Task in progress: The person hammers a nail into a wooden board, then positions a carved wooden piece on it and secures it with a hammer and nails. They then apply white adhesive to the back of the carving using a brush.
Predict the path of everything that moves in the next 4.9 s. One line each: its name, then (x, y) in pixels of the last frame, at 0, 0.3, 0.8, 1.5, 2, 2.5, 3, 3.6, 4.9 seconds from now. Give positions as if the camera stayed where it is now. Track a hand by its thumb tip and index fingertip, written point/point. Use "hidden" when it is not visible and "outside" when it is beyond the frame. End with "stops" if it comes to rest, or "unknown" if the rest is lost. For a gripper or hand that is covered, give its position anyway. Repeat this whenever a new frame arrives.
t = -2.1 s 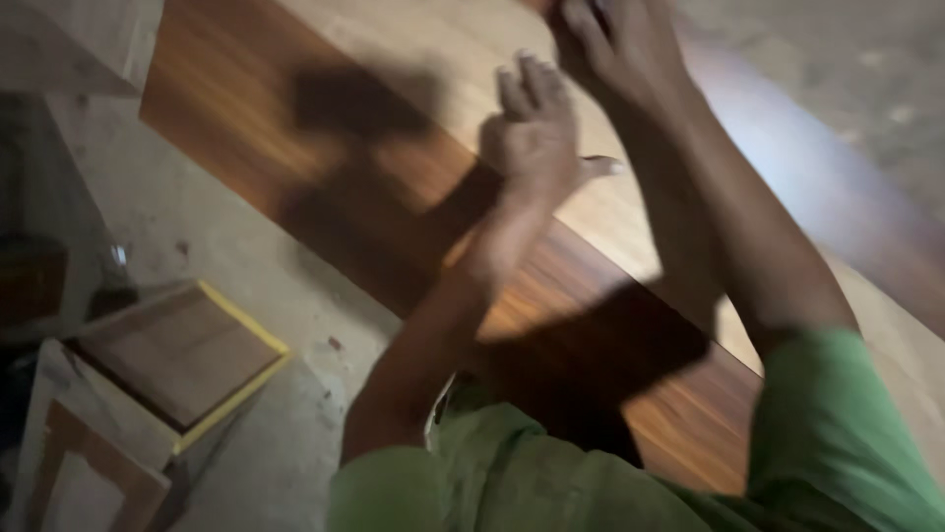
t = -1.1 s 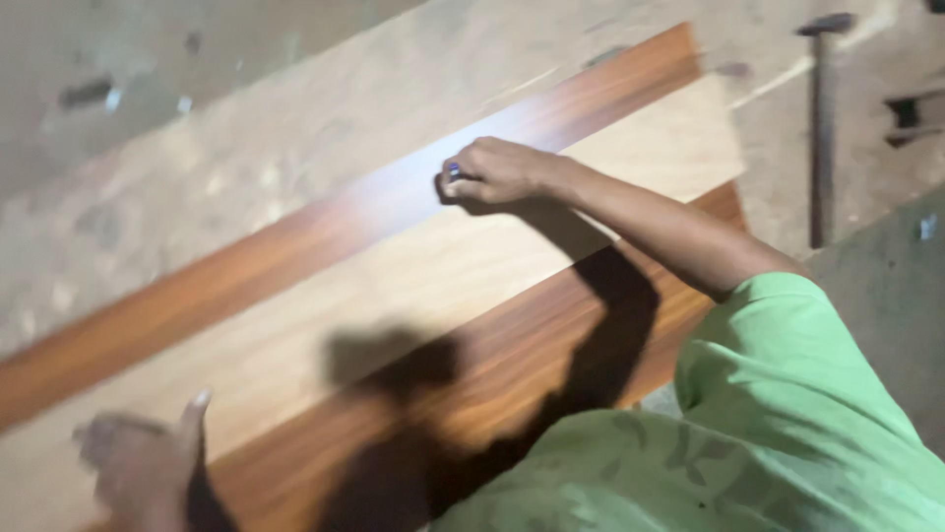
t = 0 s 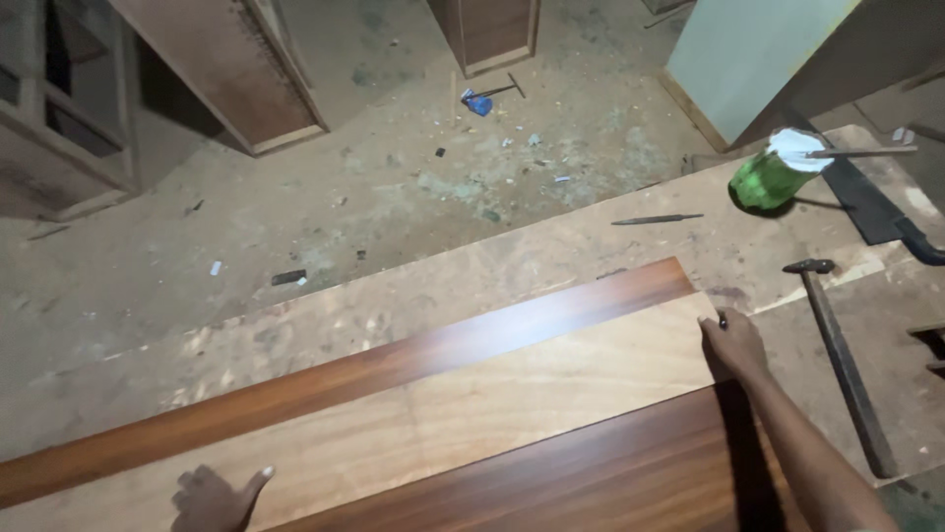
long pale plywood strip: (369, 440) (347, 441) (379, 448) outside outside outside outside hidden hidden
short blue pencil: (723, 319) hidden hidden hidden (411, 464) (395, 482) (386, 480) outside hidden
left hand: (274, 468)/(205, 478) (252, 474)/(171, 486) (220, 510)/(228, 500) outside outside outside outside outside outside
right hand: (701, 317)/(713, 311) (720, 309)/(732, 311) (789, 344)/(793, 352) (529, 392)/(540, 372) (414, 487)/(413, 469) (400, 513)/(406, 505) (391, 514)/(394, 497) outside outside/(400, 521)

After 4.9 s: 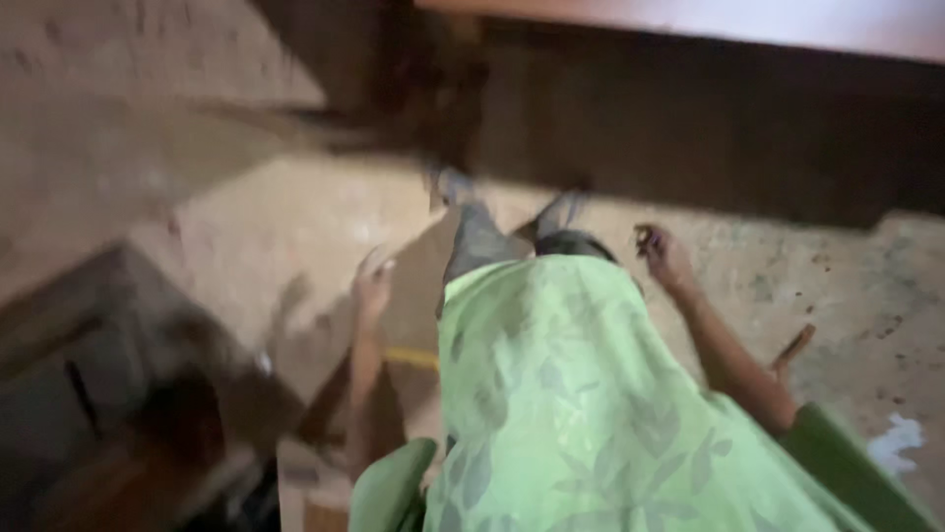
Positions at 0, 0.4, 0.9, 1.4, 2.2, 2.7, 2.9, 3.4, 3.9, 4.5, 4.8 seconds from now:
short blue pencil: hidden hidden (621, 239) (647, 229) (640, 247) (744, 141) hidden hidden hidden (890, 80) (920, 101)
carved wooden floral ornament: hidden hidden hidden hidden (488, 237) (674, 230) (724, 223) (771, 181) (807, 104) outside outside
left hand: (390, 254)/(379, 238) (421, 299)/(411, 284) (460, 288)/(446, 279) unknown
right hand: (644, 234)/(635, 220) (624, 230)/(617, 219) (625, 262)/(616, 250) (658, 257)/(642, 240) (650, 267)/(642, 255) (734, 218)/(733, 166) (780, 232)/(772, 210) (865, 138)/(793, 172) (844, 188)/(829, 165) (846, 119)/(869, 92) (835, 141)/(905, 92)

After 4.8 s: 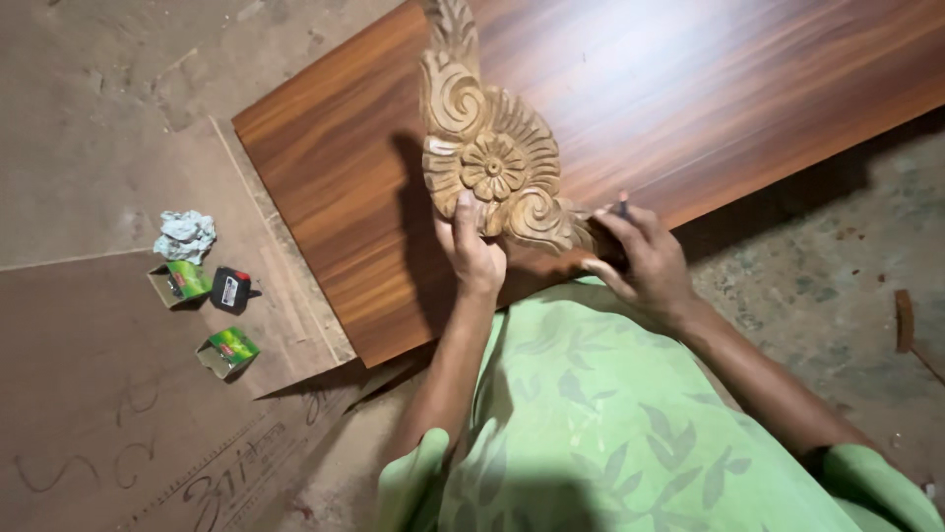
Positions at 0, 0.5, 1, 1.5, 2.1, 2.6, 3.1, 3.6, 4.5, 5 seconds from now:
short blue pencil: (622, 205) (668, 217) (664, 217) (591, 218) (530, 201) (450, 249) (480, 231) (508, 214) (523, 229) (554, 224)
carved wooden floral ornament: (492, 160) (495, 157) (447, 154) (435, 161) (436, 167) (450, 173) stops
left hand: (464, 195)/(451, 164) (447, 190)/(453, 173) (381, 188)/(360, 179) (405, 203)/(389, 185) (408, 210)/(386, 186) (456, 256)/(463, 239) (431, 253)/(436, 244) (290, 292)/(289, 290) (203, 280)/(194, 270) (219, 260)/(207, 271)
right hand: (585, 263)/(601, 209) (633, 262)/(647, 219) (637, 260)/(643, 219) (575, 272)/(577, 225) (515, 255)/(517, 202) (472, 271)/(453, 267) (448, 278)/(440, 270) (519, 245)/(509, 236) (533, 256)/(523, 246) (553, 255)/(548, 242)

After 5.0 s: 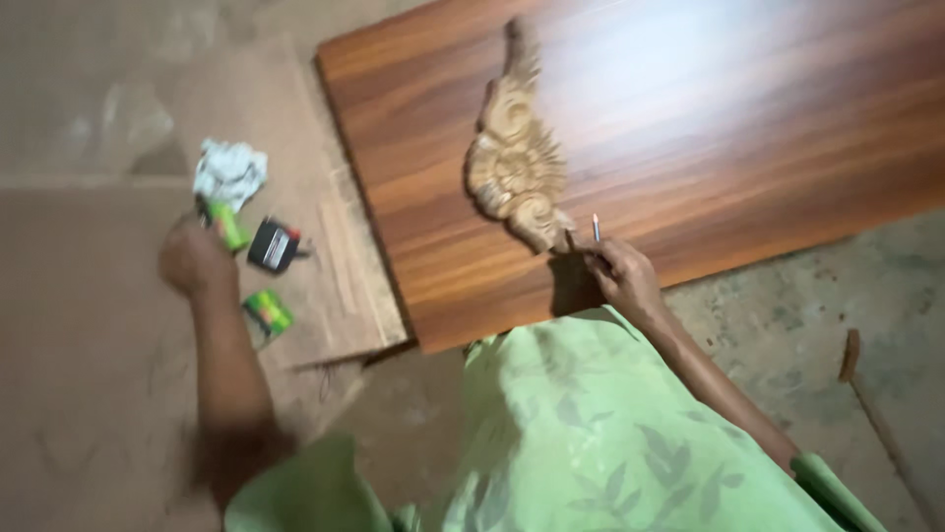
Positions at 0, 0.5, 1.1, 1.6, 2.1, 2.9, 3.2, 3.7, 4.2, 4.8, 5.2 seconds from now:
short blue pencil: (596, 231) (644, 199) (657, 226) (906, 224) outside outside hidden hidden hidden hidden hidden
wooden-handled hammer: hidden hidden hidden hidden outside outside outside outside (675, 140) (694, 152) (666, 112)
small metal nail: hidden hidden hidden (798, 295) outside outside hidden hidden hidden hidden hidden
left hand: (219, 226)/(204, 237) (194, 257)/(186, 260) (525, 285)/(524, 284) (800, 292)/(789, 286) outside outside outside (940, 214)/(935, 206) (629, 254)/(621, 245) (522, 43)/(521, 35) (524, 47)/(524, 40)
right hand: (591, 262)/(588, 248) (628, 227)/(626, 213) (652, 254)/(650, 242) (895, 244)/(887, 229) outside outside outside outside/(939, 48) (680, 170)/(669, 160) (686, 209)/(687, 198) (667, 174)/(668, 161)

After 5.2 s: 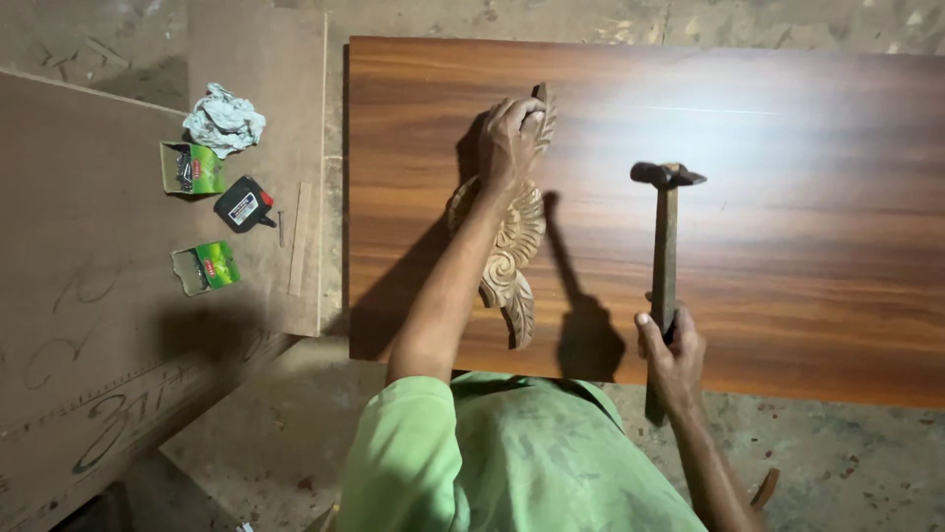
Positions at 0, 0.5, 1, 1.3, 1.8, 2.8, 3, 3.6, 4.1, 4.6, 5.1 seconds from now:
wooden-handled hammer: (664, 254) (603, 164) (614, 150) (609, 152) (596, 158) (625, 146) (659, 184) (574, 220) (579, 250) (619, 273) (619, 297)
left hand: (537, 113)/(539, 106) (517, 119)/(543, 102) (541, 112)/(545, 102) (557, 147)/(529, 118) (558, 144)/(525, 113) (529, 140)/(501, 111) (480, 149)/(465, 129) (190, 163)/(193, 157) (204, 147)/(200, 143) (237, 146)/(231, 149) (405, 234)/(418, 223)
right hand: (644, 316)/(650, 300) (632, 218)/(632, 180) (635, 222)/(640, 179) (630, 216)/(636, 176) (626, 214)/(628, 176) (642, 220)/(654, 179) (661, 255)/(679, 212) (591, 280)/(608, 236) (588, 309)/(604, 276) (610, 327)/(633, 295) (607, 346)/(635, 313)

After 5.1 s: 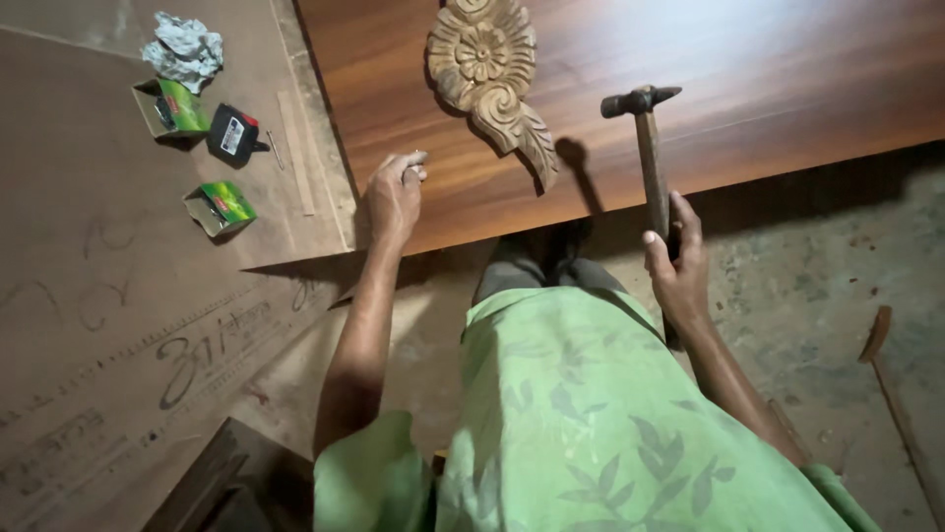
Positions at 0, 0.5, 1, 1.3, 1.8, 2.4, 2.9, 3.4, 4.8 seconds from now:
wooden-handled hammer: (653, 174) (635, 179) (635, 176) (635, 178) (610, 173) (563, 165) (557, 166) (557, 162) (618, 155)
small metal nail: (416, 167) (454, 155) (493, 142) (504, 136) (501, 133) (499, 132) hidden hidden hidden
left hand: (409, 164)/(419, 149) (421, 151)/(428, 140) (491, 146)/(491, 135) (502, 136)/(501, 130) (499, 135)/(500, 130) (500, 138)/(494, 127) (520, 157)/(480, 106) (517, 153)/(472, 104) (331, 118)/(313, 99)
right hand: (649, 234)/(674, 192) (638, 239)/(660, 195) (640, 240)/(661, 197) (640, 240)/(662, 197) (628, 235)/(642, 187) (607, 223)/(590, 175) (607, 225)/(588, 179) (615, 233)/(588, 180) (630, 222)/(645, 176)

